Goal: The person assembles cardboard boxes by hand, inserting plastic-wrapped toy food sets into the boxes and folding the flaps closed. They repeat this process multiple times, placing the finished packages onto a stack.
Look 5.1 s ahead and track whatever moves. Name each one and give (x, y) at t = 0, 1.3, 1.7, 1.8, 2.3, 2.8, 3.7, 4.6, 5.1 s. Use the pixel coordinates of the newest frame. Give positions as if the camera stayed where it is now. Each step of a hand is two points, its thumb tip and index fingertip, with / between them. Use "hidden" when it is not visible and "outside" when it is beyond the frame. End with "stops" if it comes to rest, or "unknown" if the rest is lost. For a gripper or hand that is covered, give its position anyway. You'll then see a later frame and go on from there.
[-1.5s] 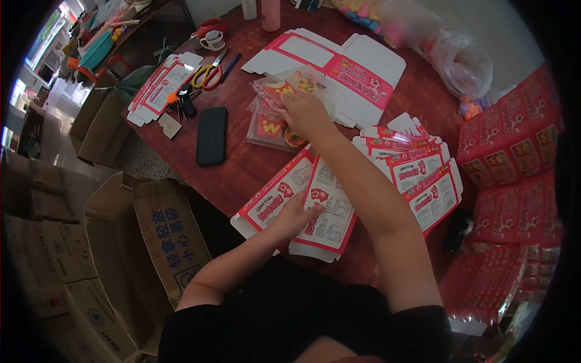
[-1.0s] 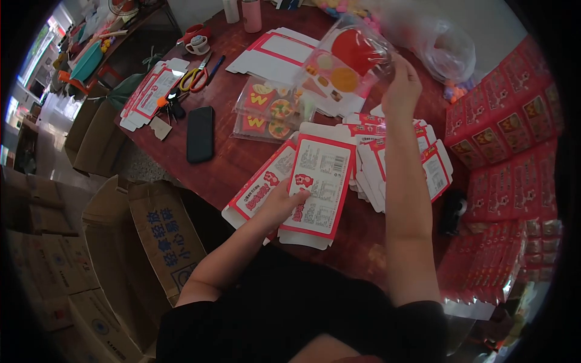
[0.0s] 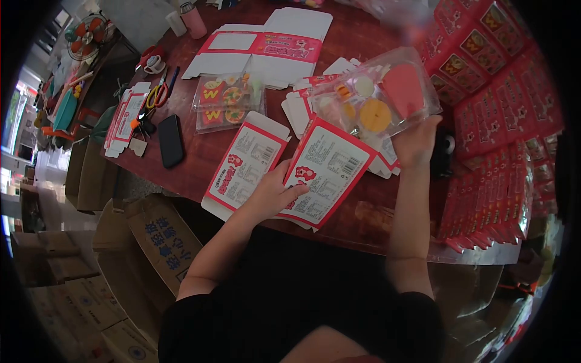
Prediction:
red and white cardboard box: (322, 173) (252, 153) (244, 158) stops
red and white cardboard box: hidden (392, 129) (389, 127) (370, 149) (299, 169) (261, 154) hidden (267, 187) (304, 151)
plastic-wrapped toy food set: (223, 116) (223, 116) (223, 116) (223, 116) (223, 116) (223, 116) (223, 116) (236, 112) (400, 84)
plastic-wrapped toy food set: (225, 92) (225, 92) (225, 92) (225, 92) (225, 92) (225, 92) (255, 61) (259, 64) (259, 64)
left hand: (308, 187)/(298, 162) (244, 153)/(222, 123) (306, 161)/(299, 128) (305, 145)/(309, 118) (294, 151)/(303, 140) (256, 164)/(255, 150) unknown
right hand: (427, 109)/(413, 93) (393, 124)/(416, 102) (404, 103)/(409, 93) (394, 106)/(399, 101) (308, 145)/(313, 138) (272, 50)/(274, 52) (249, 96)/(252, 87) (277, 180)/(260, 114) (400, 105)/(413, 89)

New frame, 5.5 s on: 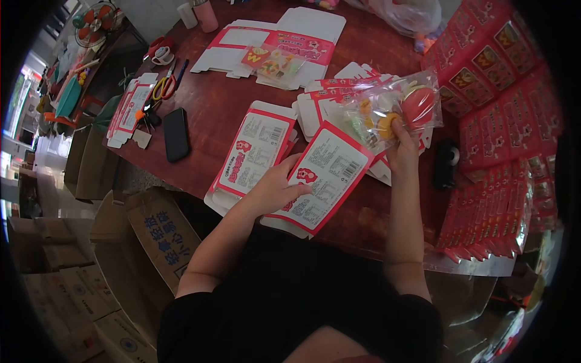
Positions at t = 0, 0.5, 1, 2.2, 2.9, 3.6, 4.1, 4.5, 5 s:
red and white cardboard box: (322, 178) (323, 182) (317, 181) (212, 133) stops
red and white cardboard box: (376, 108) (376, 108) (376, 108) (344, 151) (301, 142) (276, 133) (319, 150) (337, 201) (339, 192)
plastic-wrapped toy food set: (392, 111) (383, 113) (347, 123) hidden hidden hidden hidden hidden hidden
plastic-wrapped toy food set: (272, 62) (272, 62) (272, 62) (272, 62) (272, 62) (285, 31) (343, 130) (352, 159) (368, 178)
left hand: (311, 190)/(305, 157) (312, 192)/(306, 162) (300, 193)/(294, 157) (329, 137)/(336, 136) (290, 168)/(283, 149) (266, 151)/(273, 136) (310, 153)/(316, 148) (342, 186)/(339, 172) (352, 202)/(347, 181)
right hand: (396, 120)/(401, 106) (383, 125)/(390, 108) (376, 118)/(365, 112) (362, 130)/(366, 119) (287, 107)/(290, 100) (311, 42)/(322, 44) (365, 174)/(380, 172) (386, 192)/(390, 178) (385, 189)/(383, 184)

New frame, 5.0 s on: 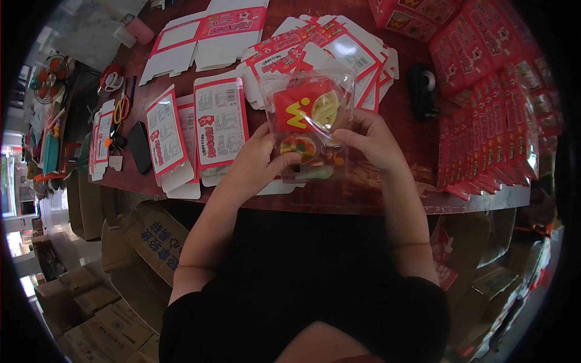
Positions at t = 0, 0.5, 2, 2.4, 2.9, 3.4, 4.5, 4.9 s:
red and white cardboard box: (286, 150) (281, 146) (237, 89) (289, 105) (307, 95) (302, 90) (301, 90) (274, 104)
plastic-wrapped toy food set: (308, 124) (306, 120) (358, 113) (343, 114) (346, 107) (340, 105) (349, 103) (352, 117)
left hand: (301, 157)/(293, 135) (296, 151)/(288, 131) (241, 118)/(228, 104) (286, 130)/(293, 99) (300, 130)/(311, 102) (301, 129)/(308, 96) (295, 125)/(303, 92) (267, 133)/(227, 85)
right hand: (335, 131)/(333, 127) (330, 120)/(327, 118) (357, 138)/(366, 124) (353, 138)/(366, 110) (336, 130)/(366, 101) (336, 125)/(368, 97) (366, 109)/(357, 105) (364, 122)/(363, 109)

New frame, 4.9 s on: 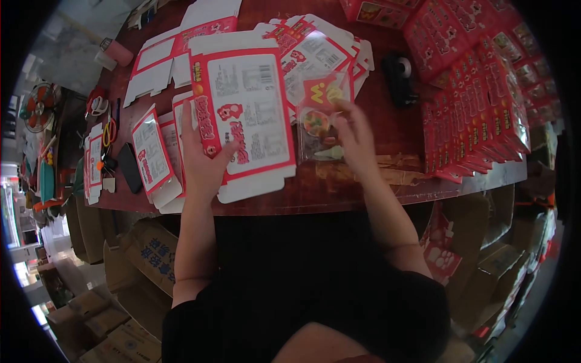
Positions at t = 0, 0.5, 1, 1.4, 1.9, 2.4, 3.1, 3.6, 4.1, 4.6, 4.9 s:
red and white cardboard box: (243, 113) (268, 129) (250, 133) (257, 149) (284, 161) (292, 164) (301, 160) (296, 163) (292, 167) (290, 168) (287, 168)
plastic-wrapped toy food set: (324, 115) (329, 118) (321, 108) (372, 114) (353, 88) (345, 83) hidden hidden hidden hidden hidden
left hand: (239, 142)/(196, 101) (263, 159)/(243, 130) (233, 149)/(224, 137) (238, 163)/(230, 146) (259, 177)/(256, 154) (267, 179)/(262, 154) (287, 137)/(266, 106) (274, 126)/(272, 114) (271, 126)/(264, 115) (268, 113)/(271, 109) (265, 124)/(266, 115)
right hand: (336, 118)/(335, 105) (285, 153)/(295, 121) (302, 138)/(324, 94) (412, 119)/(380, 95) (352, 104)/(360, 85) (382, 65)/(378, 52) (312, 121)/(313, 99) (319, 101)/(307, 98) (309, 117)/(311, 108) (315, 96)/(311, 99) (302, 104)/(301, 103)

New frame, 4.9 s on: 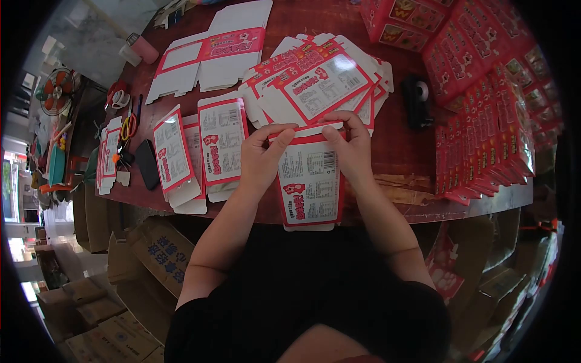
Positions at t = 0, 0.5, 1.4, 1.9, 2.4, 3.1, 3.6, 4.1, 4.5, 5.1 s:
red and white cardboard box: (310, 180) (312, 184) (342, 130) (319, 188) (316, 198) (315, 199) (294, 183) (294, 182) (296, 180) (300, 186)
left hand: (293, 137)/(294, 128) (304, 147)/(304, 133) (289, 151)/(269, 124) (307, 170)/(287, 140) (297, 154)/(287, 151) (293, 152)/(296, 155) (260, 131)/(268, 136) (260, 130)/(267, 135) (277, 125)/(280, 129) (314, 136)/(309, 137)
right hand: (328, 121)/(328, 120) (339, 125)/(335, 128) (387, 141)/(371, 121) (335, 154)/(356, 125) (341, 157)/(344, 147) (345, 149)/(333, 147) (433, 115)/(432, 113) (433, 119)/(433, 118) (396, 134)/(395, 128) (322, 138)/(310, 125)

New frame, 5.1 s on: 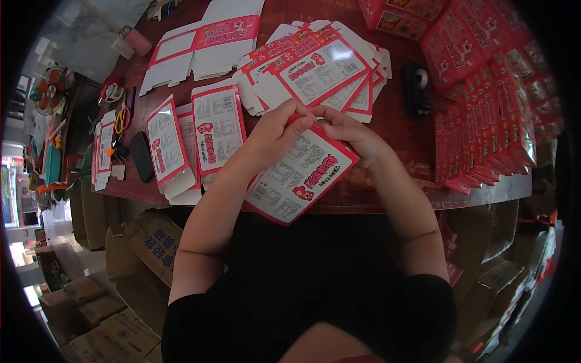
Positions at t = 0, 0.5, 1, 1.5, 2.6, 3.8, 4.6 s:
red and white cardboard box: (218, 129) (218, 129) (218, 129) (218, 129) (227, 125) (319, 164) (318, 170)
red and white cardboard box: (298, 172) (287, 116) (284, 104) (298, 105) (543, 105) hidden hidden
left hand: (312, 120)/(307, 121) (221, 103)/(228, 98) (223, 113)/(233, 104) (231, 113)/(239, 105) (232, 125)/(202, 98) (300, 145)/(286, 104) (306, 123)/(306, 116)
right hand: (320, 122)/(307, 109) (427, 102)/(427, 101) (425, 111)/(422, 111) (358, 120)/(369, 87) (549, 159)/(555, 150) (336, 114)/(329, 97) (341, 106)/(338, 107)

